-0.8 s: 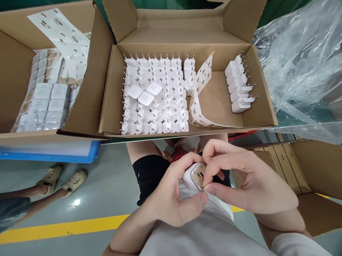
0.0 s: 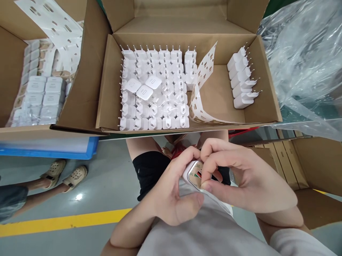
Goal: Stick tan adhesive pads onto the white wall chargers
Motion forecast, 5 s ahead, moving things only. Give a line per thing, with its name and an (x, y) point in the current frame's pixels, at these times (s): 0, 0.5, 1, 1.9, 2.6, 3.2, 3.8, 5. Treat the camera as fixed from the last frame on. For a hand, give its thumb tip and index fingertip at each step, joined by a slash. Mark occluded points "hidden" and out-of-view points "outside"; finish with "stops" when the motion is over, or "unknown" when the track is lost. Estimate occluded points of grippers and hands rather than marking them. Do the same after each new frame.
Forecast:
white wall charger: (193, 174) (192, 176) (196, 171) (194, 172) (193, 175) (195, 172) (193, 175) (153, 169)
left hand: (216, 203)/(205, 177) (208, 200)/(207, 178) (209, 187)/(211, 155) (210, 186)/(206, 175) (201, 194)/(202, 179) (213, 195)/(207, 177) (214, 197)/(206, 176) (155, 175)/(160, 164)
right hand: (199, 185)/(208, 191) (201, 186)/(209, 195) (210, 173)/(207, 182) (208, 179)/(215, 194) (208, 180)/(214, 190) (208, 175)/(214, 184) (201, 171)/(209, 179) (183, 137)/(184, 140)

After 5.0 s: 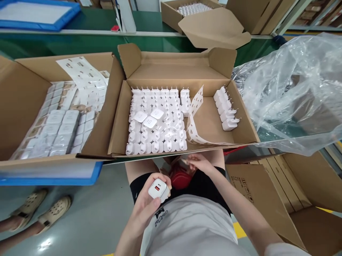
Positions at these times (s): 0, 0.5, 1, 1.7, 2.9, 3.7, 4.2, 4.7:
white wall charger: (158, 190) (146, 200) (118, 176) (147, 158) (179, 177) (165, 170) (150, 139) (171, 173)
clear plastic sheet of faceplates: (156, 126) (156, 126) (156, 126) (176, 130) (200, 156) (190, 149) (155, 125) (157, 119)
white charger faceplate: hidden hidden hidden (180, 113) (191, 134) (200, 106) (209, 125) (212, 153)
left hand: (161, 195)/(164, 185) (153, 202)/(152, 189) (138, 165)/(136, 164) (166, 160)/(168, 140) (188, 176)/(200, 150) (182, 169)/(186, 154) (166, 133)/(158, 126) (190, 172)/(177, 169)

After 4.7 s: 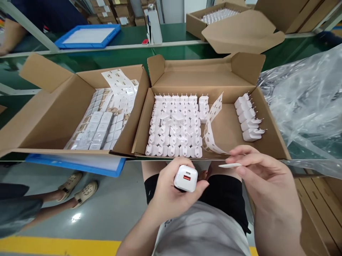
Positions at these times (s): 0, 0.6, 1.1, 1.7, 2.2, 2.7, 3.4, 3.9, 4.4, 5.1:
white wall charger: (186, 178) (199, 186) (198, 187) (202, 184) stops
white charger faceplate: (230, 165) (220, 195) (205, 192) (205, 188) (213, 193) (206, 189) stops
left hand: (205, 181)/(192, 176) (191, 189)/(208, 182) (188, 188)/(210, 184) (195, 192)/(210, 181) (195, 191)/(210, 181) (198, 194)/(211, 183) (198, 194)/(211, 184) (197, 192)/(210, 183) (198, 193)/(211, 183) (199, 194)/(212, 185)
right hand: (231, 168)/(235, 167) (221, 193)/(226, 190) (206, 193)/(213, 188) (209, 189)/(212, 185) (212, 196)/(223, 188) (206, 193)/(215, 187) (207, 191)/(211, 187) (209, 186)/(210, 187) (209, 185)/(210, 189) (209, 186)/(211, 191)

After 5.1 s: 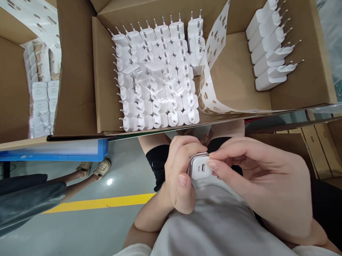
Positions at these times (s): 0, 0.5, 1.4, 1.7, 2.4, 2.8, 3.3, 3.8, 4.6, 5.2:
white wall charger: (199, 165) (199, 166) (196, 170) (193, 182) (201, 201) (206, 204) (207, 205) (207, 209) (204, 201) (199, 201)
white charger faceplate: (201, 167) (201, 168) (198, 171) (194, 185) (203, 204) (208, 206) (209, 207) (209, 211) (206, 202) (200, 201)
left hand: (192, 182)/(212, 159) (192, 182)/(211, 159) (191, 183)/(211, 162) (176, 163)/(213, 190) unknown
right hand: (208, 161)/(212, 169) (207, 161)/(210, 168) (207, 166)/(213, 176) (220, 198)/(222, 151) (201, 210)/(200, 179) (202, 207)/(200, 186) (202, 209)/(200, 186) (205, 223)/(202, 189) (207, 216)/(201, 191) (203, 222)/(198, 184)

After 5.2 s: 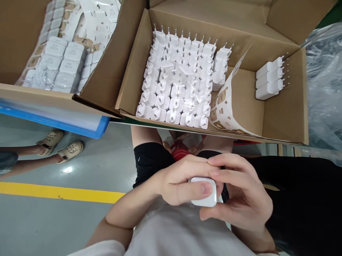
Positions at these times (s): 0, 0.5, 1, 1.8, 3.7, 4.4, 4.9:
white wall charger: (204, 191) (197, 179) (196, 177) (201, 181) hidden hidden (258, 63)
white charger faceplate: (204, 192) (200, 182) (203, 181) (214, 192) hidden hidden hidden
left hand: (221, 192)/(210, 203) (221, 181)/(207, 192) (220, 183)/(207, 188) (236, 197)/(237, 198) (141, 154)/(157, 155) (111, 162)/(130, 158) unknown
right hand: (201, 212)/(211, 174) (200, 199)/(209, 160) (207, 202)/(207, 165) (197, 189)/(241, 140) (234, 67)/(243, 59) (232, 40)/(247, 27) (218, 161)/(211, 154)

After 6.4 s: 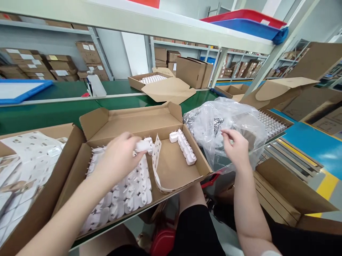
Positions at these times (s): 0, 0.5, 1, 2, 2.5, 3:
white wall charger: (143, 146) (145, 233) (147, 245) (155, 255) outside outside
gray plastic trim ring: hidden hidden (195, 220) (161, 252) outside outside
left hand: (146, 148)/(139, 148) (139, 249)/(141, 230) outside/(141, 238) outside/(152, 235) outside/(154, 239) outside
right hand: (219, 133)/(218, 133) (205, 120)/(208, 126) (190, 221)/(193, 237) outside/(157, 234) outside/(138, 243) outside/(141, 238)

